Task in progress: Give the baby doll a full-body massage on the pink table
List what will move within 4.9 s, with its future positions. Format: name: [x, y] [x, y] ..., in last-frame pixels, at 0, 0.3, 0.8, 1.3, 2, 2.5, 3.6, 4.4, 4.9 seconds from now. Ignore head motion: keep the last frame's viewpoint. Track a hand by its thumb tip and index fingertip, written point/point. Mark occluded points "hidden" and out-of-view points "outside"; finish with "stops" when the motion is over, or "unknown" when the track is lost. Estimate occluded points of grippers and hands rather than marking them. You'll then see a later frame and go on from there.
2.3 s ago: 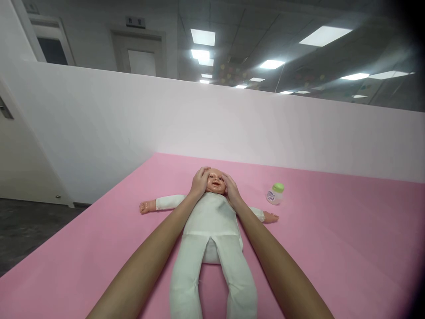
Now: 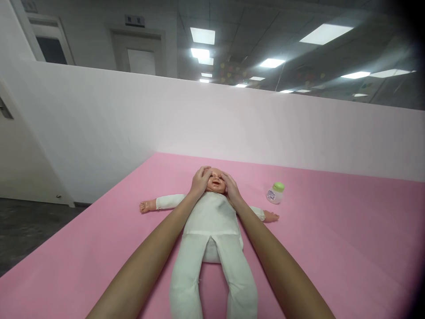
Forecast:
left hand: [210, 171]/[211, 168] [208, 171]/[211, 168] [208, 171]/[211, 168] [209, 171]/[211, 168] [210, 171]/[211, 168] [208, 172]/[211, 168] [213, 187]/[208, 168] [214, 187]/[207, 170] [211, 184]/[206, 170]
right hand: [221, 174]/[219, 172] [222, 174]/[220, 172] [223, 174]/[220, 172] [222, 174]/[220, 172] [221, 174]/[219, 172] [223, 174]/[221, 172] [216, 187]/[219, 172] stops

